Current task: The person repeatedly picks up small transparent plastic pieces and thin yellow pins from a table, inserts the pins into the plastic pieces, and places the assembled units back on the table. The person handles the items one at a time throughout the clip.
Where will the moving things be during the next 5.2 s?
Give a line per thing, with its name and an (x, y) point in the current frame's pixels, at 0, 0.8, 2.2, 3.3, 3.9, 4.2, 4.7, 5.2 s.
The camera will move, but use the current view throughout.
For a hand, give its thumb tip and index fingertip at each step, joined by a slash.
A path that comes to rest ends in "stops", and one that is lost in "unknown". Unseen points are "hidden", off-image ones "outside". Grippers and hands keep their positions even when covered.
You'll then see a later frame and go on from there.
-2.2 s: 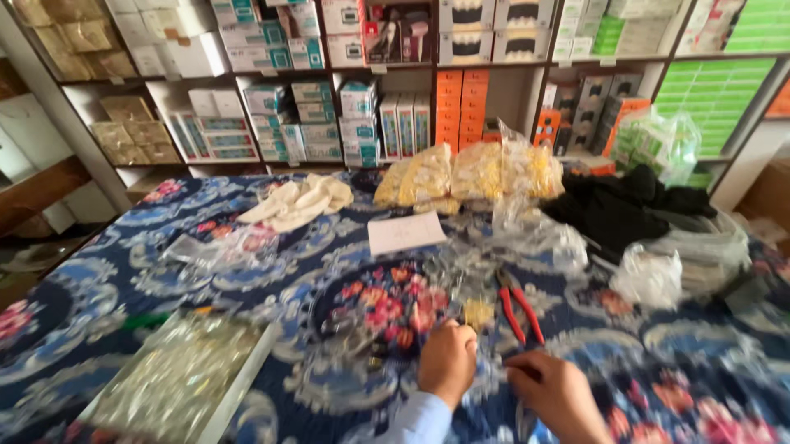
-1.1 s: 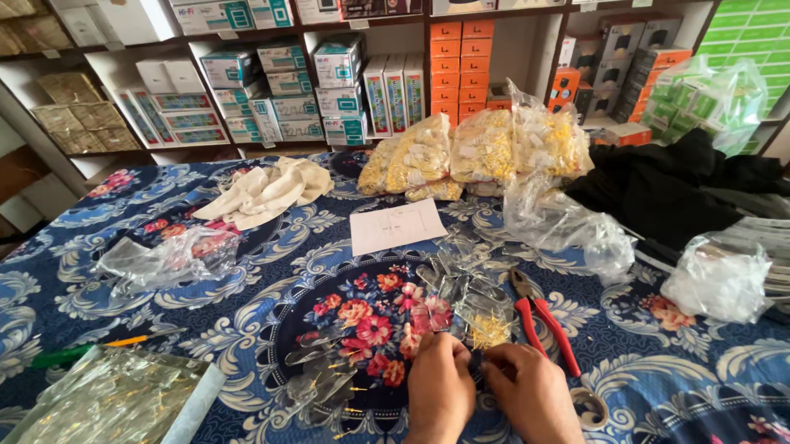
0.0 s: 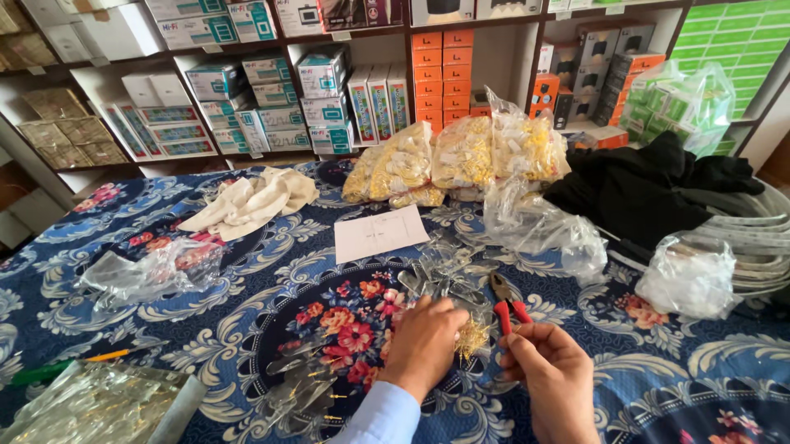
clear plastic piece: hidden (450, 350) (444, 359) (445, 362) (414, 358) (298, 347) hidden hidden
thin yellow pin: (502, 335) (466, 344) (469, 345) (472, 345) hidden hidden hidden hidden
left hand: (448, 328)/(462, 327) (451, 344)/(443, 337) (462, 356)/(462, 348) (470, 356)/(464, 355) (433, 352)/(433, 348) (286, 346)/(283, 343) (333, 338)/(333, 324) (400, 323)/(392, 300)
right hand: (518, 337)/(515, 333) (484, 349)/(482, 338) (484, 345)/(477, 339) (489, 344)/(482, 342) (468, 354)/(460, 353) (471, 367)/(477, 364) (461, 359)/(467, 356) (454, 359)/(463, 355)

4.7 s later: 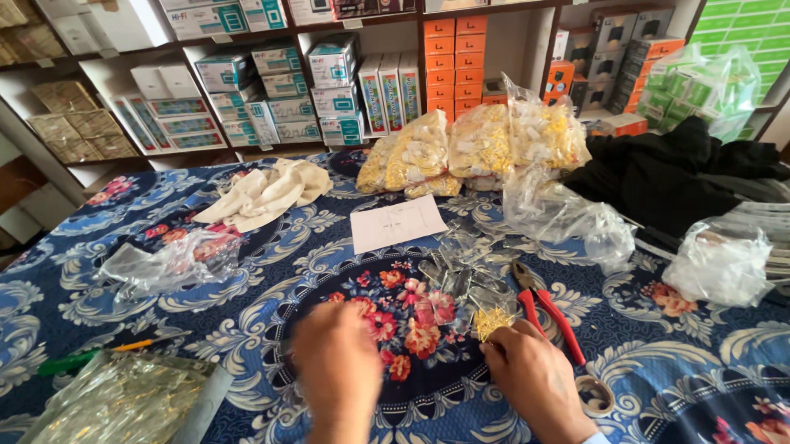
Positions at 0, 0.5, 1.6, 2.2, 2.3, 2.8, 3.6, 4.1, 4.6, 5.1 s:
clear plastic piece: (436, 307) (428, 304) (443, 338) (442, 333) (442, 333) (440, 336) (467, 343) (474, 343) stops
thin yellow pin: hidden hidden (468, 348) (470, 340) (469, 340) (472, 342) (486, 341) (488, 338) (481, 334) (489, 337)
left hand: (359, 327)/(358, 313) (422, 312)/(413, 289) (460, 343)/(442, 336) (458, 339)/(445, 332) (457, 338)/(446, 332) (465, 344)/(454, 330) (458, 336)/(468, 329) (480, 344)/(482, 339) (480, 347)/(484, 345) (486, 352)/(488, 347)
right hand: (487, 348)/(492, 344) (480, 348)/(489, 344) (476, 352)/(470, 359) (488, 341)/(480, 334) (484, 342)/(478, 334) (484, 347)/(479, 340) (497, 338)/(495, 334) (496, 337)/(500, 326) (489, 343)/(494, 333) (497, 335)/(499, 332)

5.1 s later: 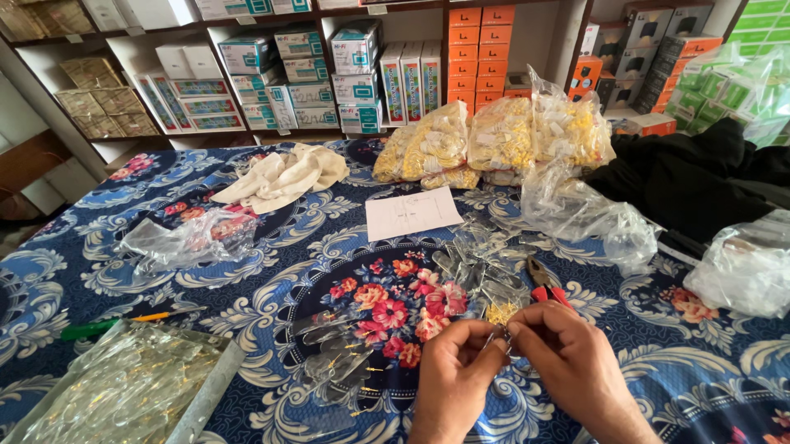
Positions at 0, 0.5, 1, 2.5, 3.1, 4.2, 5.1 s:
clear plastic piece: (490, 340) (477, 344) (479, 343) (334, 312) (308, 317) stops
clear plastic piece: hidden hidden hidden (454, 296) (454, 292) (468, 363) (466, 349)
thin yellow pin: hidden hidden hidden hidden hidden (477, 354) (482, 339)
left hand: (501, 345)/(504, 340) (498, 343)/(498, 336) (505, 345)/(499, 343) (334, 320)/(331, 306) (462, 294)/(444, 291) (464, 342)/(471, 357) (471, 338)/(477, 345)
right hand: (514, 328)/(516, 325) (511, 329)/(508, 331) (517, 336)/(514, 335) (507, 355)/(512, 346) (508, 352)/(516, 344) (483, 367)/(488, 349) (493, 344)/(490, 347)

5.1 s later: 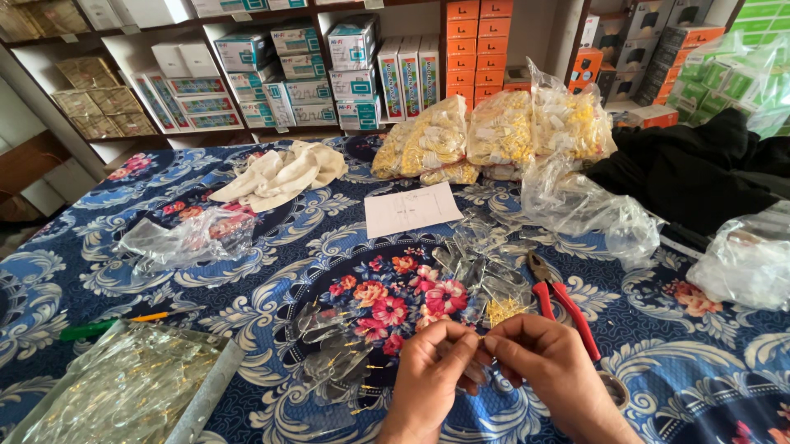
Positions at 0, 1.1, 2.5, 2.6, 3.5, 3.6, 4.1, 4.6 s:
clear plastic piece: (467, 349) (477, 339) (478, 336) (479, 335) (468, 345) (466, 347) (473, 351) (463, 360)
left hand: (472, 337)/(478, 345) (483, 339)/(482, 333) (481, 343)/(483, 333) (482, 343)/(484, 332) (492, 345)/(490, 335) (490, 346)/(490, 338) (497, 356)/(489, 349) (487, 355)/(483, 356)
right hand: (494, 343)/(491, 346) (505, 338)/(506, 327) (493, 348)/(497, 328) (494, 347)/(498, 329) (510, 335)/(504, 335) (507, 336)/(501, 336) (509, 340)/(506, 341) (504, 348)/(499, 350)

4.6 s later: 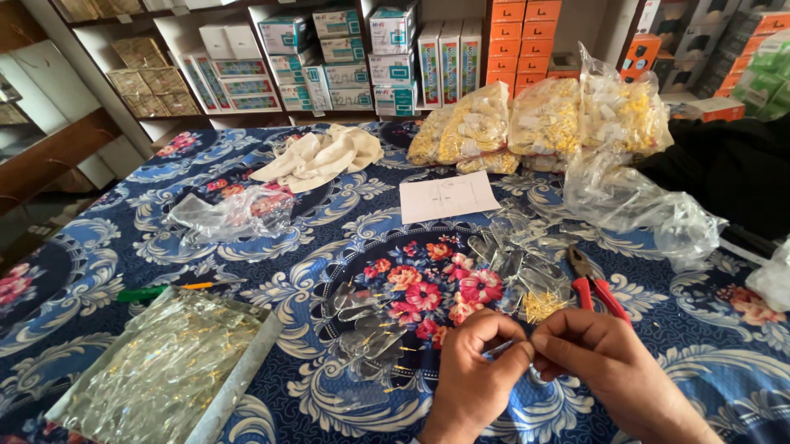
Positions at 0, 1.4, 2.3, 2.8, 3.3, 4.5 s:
clear plastic piece: hidden hidden (488, 330) (488, 327) (489, 329) (519, 329)
thin yellow pin: hidden hidden (529, 345) (523, 340) (516, 328) (528, 318)
left hand: (527, 347)/(522, 348) (520, 301)/(501, 290) (518, 337)/(495, 324) (510, 332)/(488, 320) (512, 330)/(495, 317) (517, 324)/(527, 327)
right hand: (543, 341)/(537, 343) (548, 331)/(561, 333) (536, 352)/(536, 362) (525, 351)/(522, 354) (542, 327)/(528, 329) (541, 329)/(544, 318)

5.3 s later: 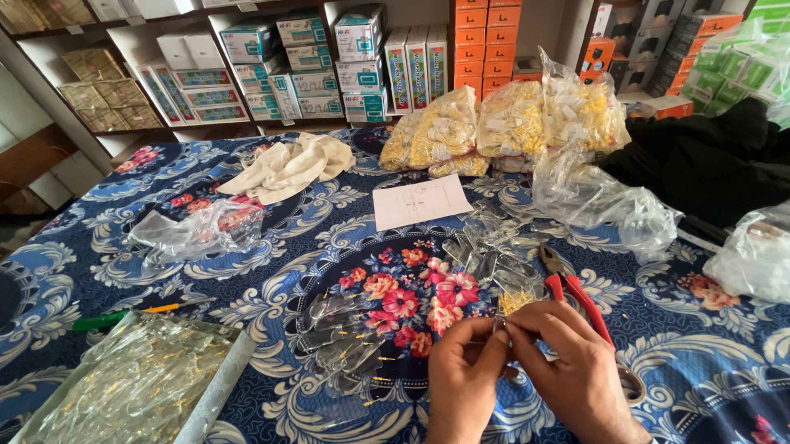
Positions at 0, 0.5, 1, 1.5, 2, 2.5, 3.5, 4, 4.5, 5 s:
clear plastic piece: (497, 328) (499, 342) (489, 343) (490, 345) (482, 352) (481, 352) hidden hidden hidden hidden
thin yellow pin: (502, 317) (510, 326) (510, 327) (513, 331) (507, 339) (504, 344) hidden hidden hidden hidden
left hand: (502, 332)/(508, 331) (506, 345)/(507, 337) (505, 342)/(506, 336) (514, 345)/(511, 344) (508, 347)/(503, 350) (502, 351)/(500, 351) (365, 304)/(360, 285) (528, 337)/(517, 331) (509, 336)/(504, 338) (503, 324)/(498, 325)
right hand: (512, 333)/(517, 319) (523, 331)/(519, 329) (519, 329)/(523, 329) (524, 333)/(520, 339) (521, 333)/(514, 340) (517, 339)/(510, 348) (554, 319)/(556, 313) (556, 328)/(561, 321) (528, 332)/(527, 335) (529, 326)/(524, 331)

